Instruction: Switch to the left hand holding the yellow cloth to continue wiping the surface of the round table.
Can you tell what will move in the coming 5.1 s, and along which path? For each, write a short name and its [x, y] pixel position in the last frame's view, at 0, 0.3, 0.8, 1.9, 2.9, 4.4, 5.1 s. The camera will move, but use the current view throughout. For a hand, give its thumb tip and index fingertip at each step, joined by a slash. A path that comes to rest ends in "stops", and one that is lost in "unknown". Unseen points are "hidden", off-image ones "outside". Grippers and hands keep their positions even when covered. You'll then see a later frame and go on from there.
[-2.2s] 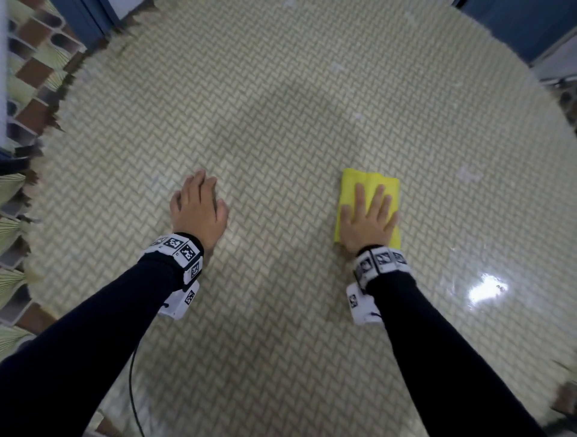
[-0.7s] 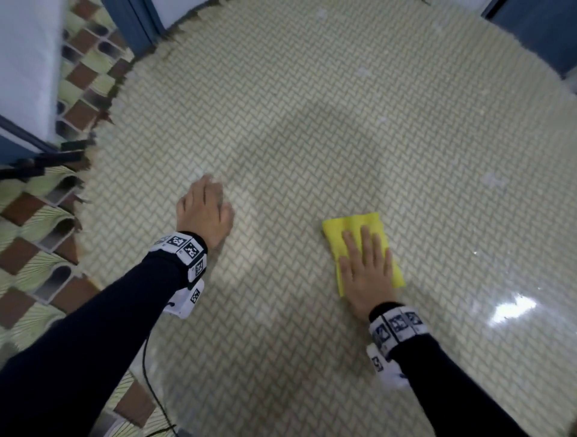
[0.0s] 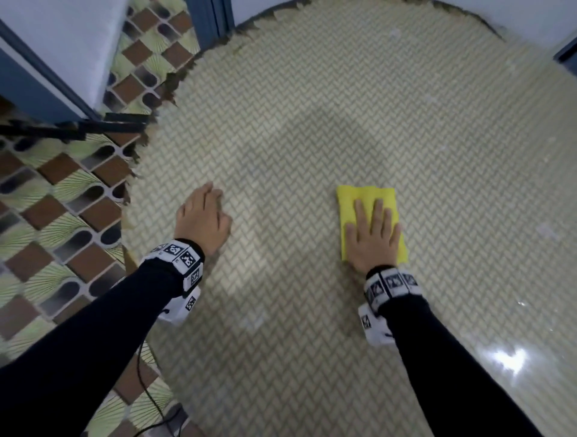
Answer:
yellow cleaning cloth: [371, 223] [288, 221] [311, 201] [290, 234] [257, 332] [300, 381] [303, 417]
left hand: [224, 213]/[217, 192] [225, 216]/[219, 192] [214, 219]/[206, 197] [173, 259]/[161, 237] [168, 276]/[161, 252] [218, 434]/[204, 392] [199, 411]/[192, 371]
right hand: [349, 225]/[361, 204] [270, 231]/[270, 209] [291, 208]/[297, 185] [270, 246]/[271, 220] [249, 352]/[236, 325] [282, 395]/[274, 366] [286, 436]/[276, 402]

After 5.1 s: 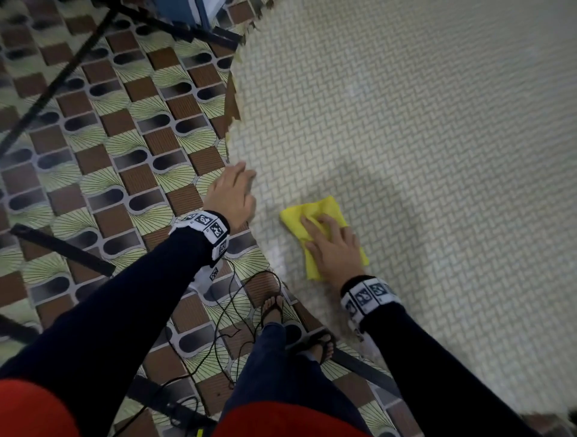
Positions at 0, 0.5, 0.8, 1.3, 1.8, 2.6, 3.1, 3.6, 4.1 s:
yellow cleaning cloth: [323, 237] [339, 230] [313, 203] [400, 230] [495, 296] [490, 335] [517, 333] outside outside
left hand: [251, 193]/[252, 172] [256, 191]/[256, 175] [253, 191]/[254, 174] [292, 212]/[291, 195] [387, 272]/[382, 246] [421, 294]/[413, 263] [429, 286]/[424, 260] [510, 271]/[502, 248] [532, 272]/[515, 249]
right hand: [305, 241]/[304, 222] [319, 236]/[322, 216] [298, 203]/[301, 179] [381, 225]/[394, 208] [479, 295]/[485, 271] [476, 341]/[476, 309] [506, 340]/[497, 312] [566, 336]/[558, 308] outside

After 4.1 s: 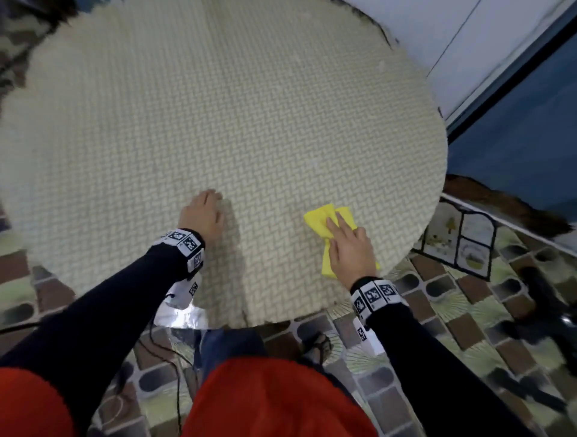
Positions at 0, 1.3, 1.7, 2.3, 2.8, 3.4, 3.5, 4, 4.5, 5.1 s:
yellow cleaning cloth: [338, 240] [350, 212] [330, 191] [315, 178] [320, 185] [313, 177] [294, 174] [308, 171] [326, 193] [322, 201]
left hand: [219, 211]/[218, 195] [229, 232]/[220, 227] [223, 246]/[212, 236] [221, 244]/[209, 237] [223, 246]/[213, 237] [202, 247]/[187, 236] stops
right hand: [331, 242]/[328, 219] [348, 222]/[331, 210] [324, 198]/[316, 180] [313, 186]/[299, 170] [313, 193]/[303, 176] [301, 185]/[295, 168] [282, 183]/[277, 166] [297, 183]/[293, 165] [320, 203]/[308, 188] [317, 213]/[304, 201]

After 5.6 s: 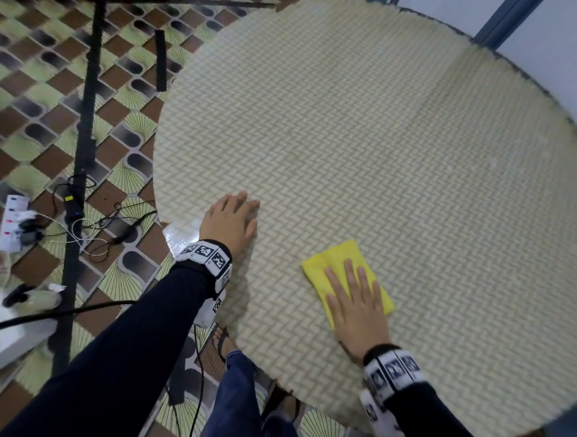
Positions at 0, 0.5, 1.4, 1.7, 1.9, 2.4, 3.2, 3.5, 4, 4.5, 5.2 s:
yellow cleaning cloth: [347, 284] [346, 240] [380, 303] [326, 245] [317, 303] [302, 275] [401, 366] [457, 315] [485, 364] [442, 376] [495, 366]
left hand: [254, 219]/[254, 199] [252, 217]/[255, 199] [246, 224]/[245, 201] [232, 243]/[227, 227] [239, 256]/[231, 245] [235, 261]/[237, 248] [305, 273]/[301, 260] [309, 281]/[309, 265] [306, 277]/[308, 263] [305, 280]/[310, 264] [313, 280]/[312, 266]
right hand: [332, 294]/[330, 269] [329, 247]/[329, 228] [361, 302]/[367, 276] [305, 249]/[312, 224] [308, 322]/[299, 292] [293, 290]/[286, 262] [400, 390]/[377, 351] [442, 315]/[439, 290] [468, 373]/[462, 340] [433, 391]/[420, 355] [474, 368]/[473, 337]

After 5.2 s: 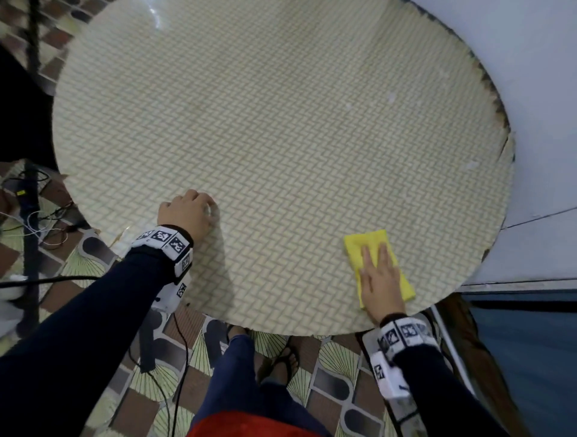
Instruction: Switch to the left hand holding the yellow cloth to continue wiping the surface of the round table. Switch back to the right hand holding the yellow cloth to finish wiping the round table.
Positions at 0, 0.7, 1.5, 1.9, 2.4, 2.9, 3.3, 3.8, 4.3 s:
yellow cleaning cloth: [378, 268] [388, 242] [351, 207] [388, 215] [373, 244] [335, 205] [397, 191] [370, 203] [315, 190]
left hand: [209, 211]/[212, 201] [270, 176]/[266, 160] [275, 174]/[270, 161] [274, 174]/[270, 162] [277, 171]/[272, 162] [279, 143]/[274, 138] [280, 147]/[278, 136] [277, 148]/[267, 124] [262, 140]/[253, 123]
right hand: [361, 272]/[362, 247] [373, 238]/[387, 222] [338, 203]/[347, 186] [371, 209]/[387, 200] [356, 239]/[364, 224] [320, 203]/[326, 186] [378, 184]/[395, 175] [354, 202]/[359, 188] [299, 187]/[304, 174]

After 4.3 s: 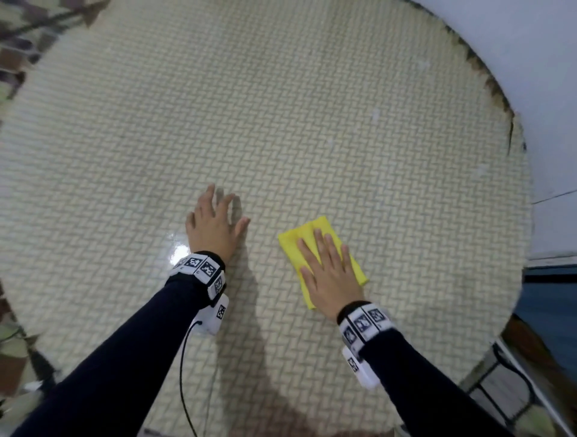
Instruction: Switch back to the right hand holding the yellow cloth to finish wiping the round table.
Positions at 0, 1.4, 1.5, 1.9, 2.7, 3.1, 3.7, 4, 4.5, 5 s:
yellow cleaning cloth: [322, 260] [411, 275] [418, 265] [373, 240] [382, 264] [421, 234] [426, 246] [343, 212] [364, 196] [355, 238]
left hand: [246, 217]/[230, 197] [436, 301]/[436, 269] [440, 289]/[443, 260] [398, 254]/[392, 228] [409, 285]/[402, 254] [442, 256]/[444, 232] [444, 270]/[449, 244] [368, 227]/[361, 202] [385, 213]/[385, 191] [377, 257]/[374, 229]
right hand: [304, 265]/[304, 241] [471, 296]/[472, 274] [470, 295]/[470, 274] [469, 296]/[469, 275] [465, 295]/[470, 273] [463, 293]/[474, 273] [462, 292]/[472, 271] [462, 292]/[472, 272] [436, 267]/[452, 252] [437, 268]/[455, 253]

